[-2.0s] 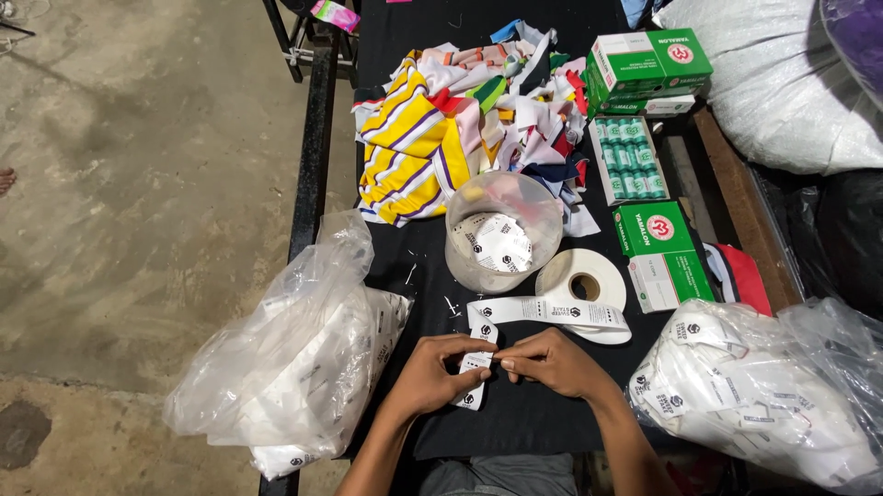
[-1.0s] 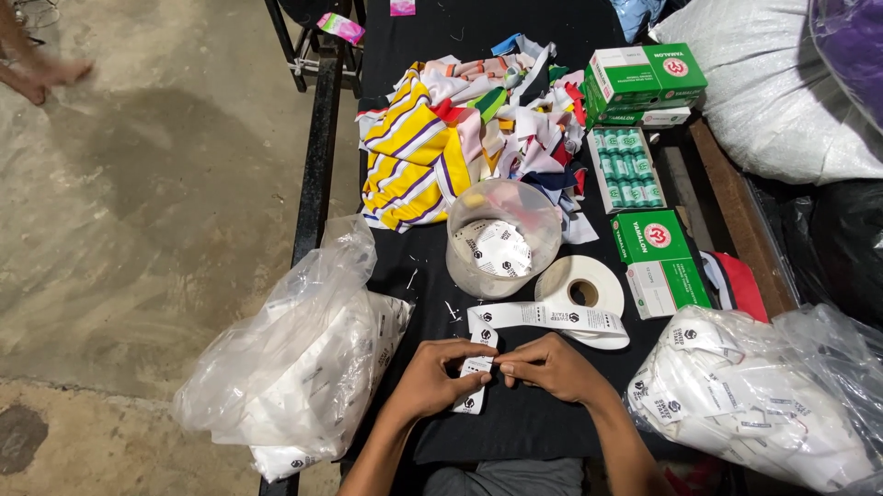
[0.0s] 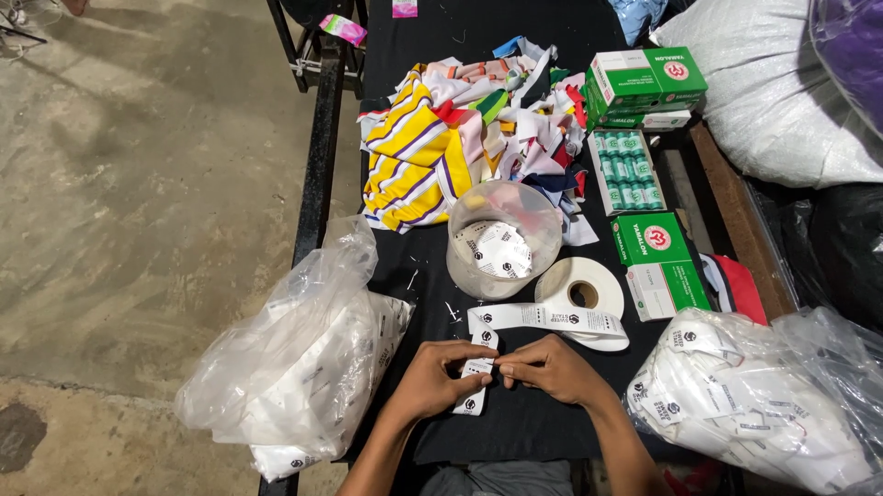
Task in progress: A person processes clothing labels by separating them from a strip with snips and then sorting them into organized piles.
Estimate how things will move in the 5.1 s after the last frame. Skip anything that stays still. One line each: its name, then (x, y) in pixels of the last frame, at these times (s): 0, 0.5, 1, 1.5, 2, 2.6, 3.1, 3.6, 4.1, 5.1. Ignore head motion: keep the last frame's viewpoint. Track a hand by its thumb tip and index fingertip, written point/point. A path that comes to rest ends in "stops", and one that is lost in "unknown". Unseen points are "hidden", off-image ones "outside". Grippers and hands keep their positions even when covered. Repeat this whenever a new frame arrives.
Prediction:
right hand: (500, 368)/(498, 382) (500, 369)/(497, 382) (500, 368)/(495, 379) (501, 370)/(494, 376) (504, 367)/(488, 363) (505, 371)/(490, 366) (501, 371)/(487, 364) (502, 371)/(485, 365) (501, 372)/(484, 366) (496, 373)/(502, 393)

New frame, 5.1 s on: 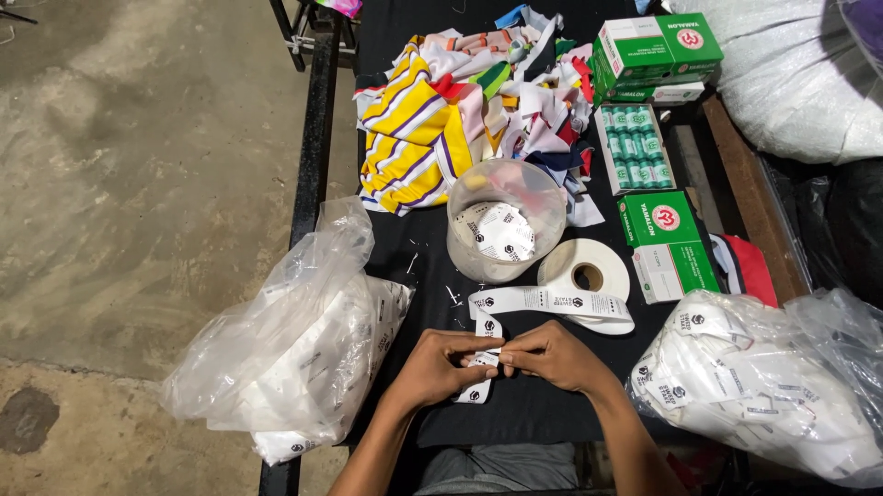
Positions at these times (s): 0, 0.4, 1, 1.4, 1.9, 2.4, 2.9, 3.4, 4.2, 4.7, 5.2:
left hand: (498, 371)/(503, 342) (494, 377)/(503, 346) (484, 355)/(497, 337) (486, 352)/(494, 335) (487, 360)/(497, 343) (490, 362)/(498, 346) stops
right hand: (497, 357)/(503, 377) (502, 356)/(486, 352) (507, 355)/(491, 348) (508, 354)/(492, 347) (507, 356)/(491, 349) (504, 358)/(496, 367) (505, 359)/(500, 369) (503, 362)/(500, 373) (496, 363)/(515, 378) stops

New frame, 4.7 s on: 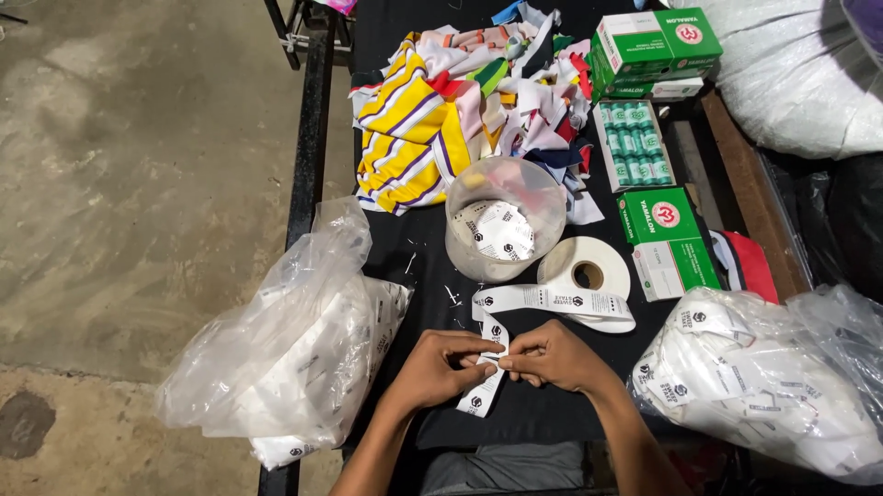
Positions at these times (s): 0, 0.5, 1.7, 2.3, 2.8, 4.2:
white printed clothing label: (481, 390) (481, 391) (477, 383) (479, 356) (480, 348) (478, 310)
left hand: (496, 366)/(504, 351) (496, 367)/(505, 351) (489, 356)/(495, 337) (480, 341)/(479, 318) (465, 320)/(465, 313) (476, 324)/(475, 296)
right hand: (495, 364)/(514, 380) (494, 366)/(514, 382) (511, 352)/(510, 339) (508, 335)/(502, 327) (482, 350)/(480, 348) (512, 334)/(490, 321)

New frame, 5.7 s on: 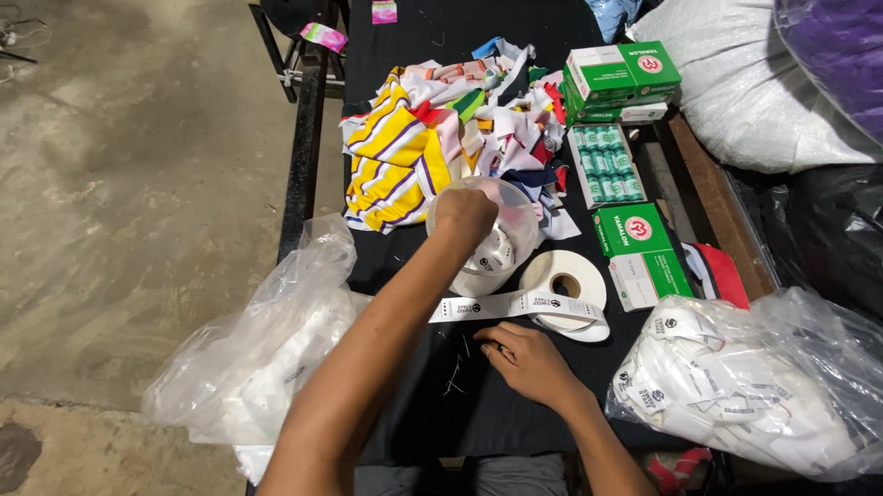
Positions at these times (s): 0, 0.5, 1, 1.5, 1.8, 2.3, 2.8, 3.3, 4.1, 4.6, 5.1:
white printed label strip: (510, 304) (511, 305) (503, 312) (502, 312) (501, 313) (505, 315) (518, 320) stops
red and green thread snips: (513, 356) (513, 356) (495, 364) (505, 375) (512, 354) (500, 352) (504, 342) (504, 339) (494, 342) stops
left hand: (470, 224)/(479, 219) (471, 307)/(464, 307) (430, 353)/(433, 327) (449, 342)/(447, 302) (430, 350)/(433, 318) (452, 346)/(447, 339) (484, 366)/(473, 355) (481, 355)/(472, 321) (480, 344)/(482, 335) (477, 345)/(482, 339) (476, 347)/(477, 343)
right hand: (487, 345)/(474, 339) (510, 325)/(502, 316) (502, 376)/(492, 353) (501, 384)/(513, 377) (505, 352)/(513, 352) (498, 354)/(506, 344) (495, 352)/(495, 333) (501, 343)/(494, 337) (488, 343)/(480, 338) stops

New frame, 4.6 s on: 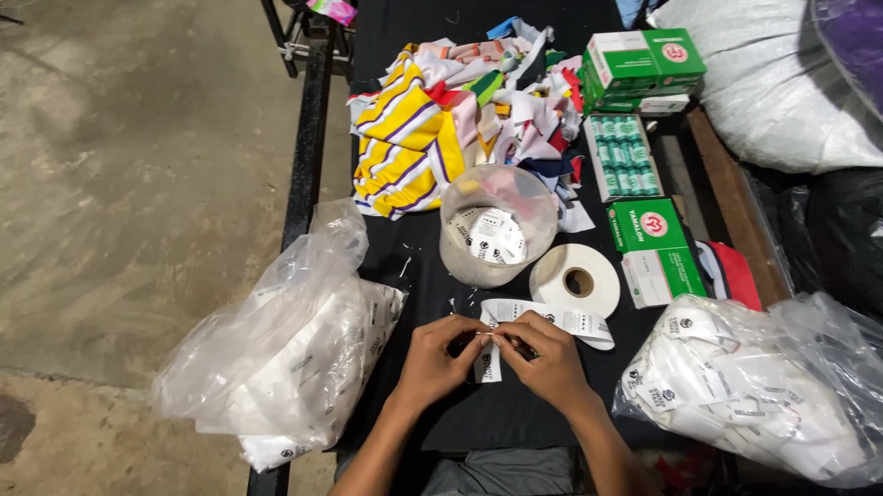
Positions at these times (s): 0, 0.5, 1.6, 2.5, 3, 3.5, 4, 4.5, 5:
red and green thread snips: (521, 347) (524, 347) (512, 334) (521, 349) (519, 355) (517, 358) (516, 353) (530, 352) (498, 350)
white printed clothing label: (487, 360) (488, 360) (480, 355) (479, 361) (475, 367) (467, 361) (468, 349) (470, 355) (464, 343)
left hand: (487, 335)/(492, 330) (486, 338)/(487, 333) (485, 342)/(487, 318) (487, 338)/(491, 335) (487, 342)/(489, 337) (478, 343)/(481, 338) (480, 340)/(482, 315) (480, 335)/(485, 335) (473, 330)/(476, 328)
right hand: (498, 336)/(491, 334) (498, 339)/(493, 332) (503, 340)/(500, 327) (499, 338)/(491, 337) (493, 346)/(491, 347) (488, 352)/(489, 349) (494, 348)/(491, 343) (501, 344)/(518, 351) (496, 354)/(482, 354)

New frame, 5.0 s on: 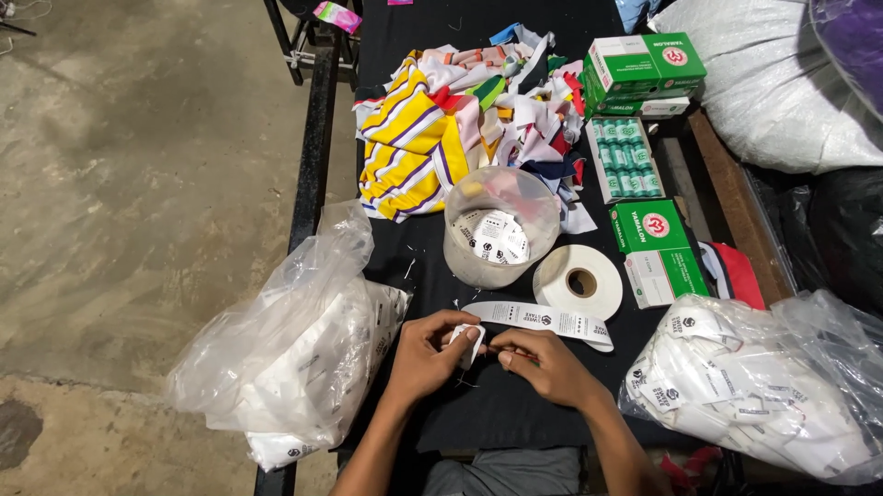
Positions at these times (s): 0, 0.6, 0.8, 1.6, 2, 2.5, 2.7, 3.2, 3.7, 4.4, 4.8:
left hand: (477, 331)/(479, 328) (484, 343)/(487, 326) stops

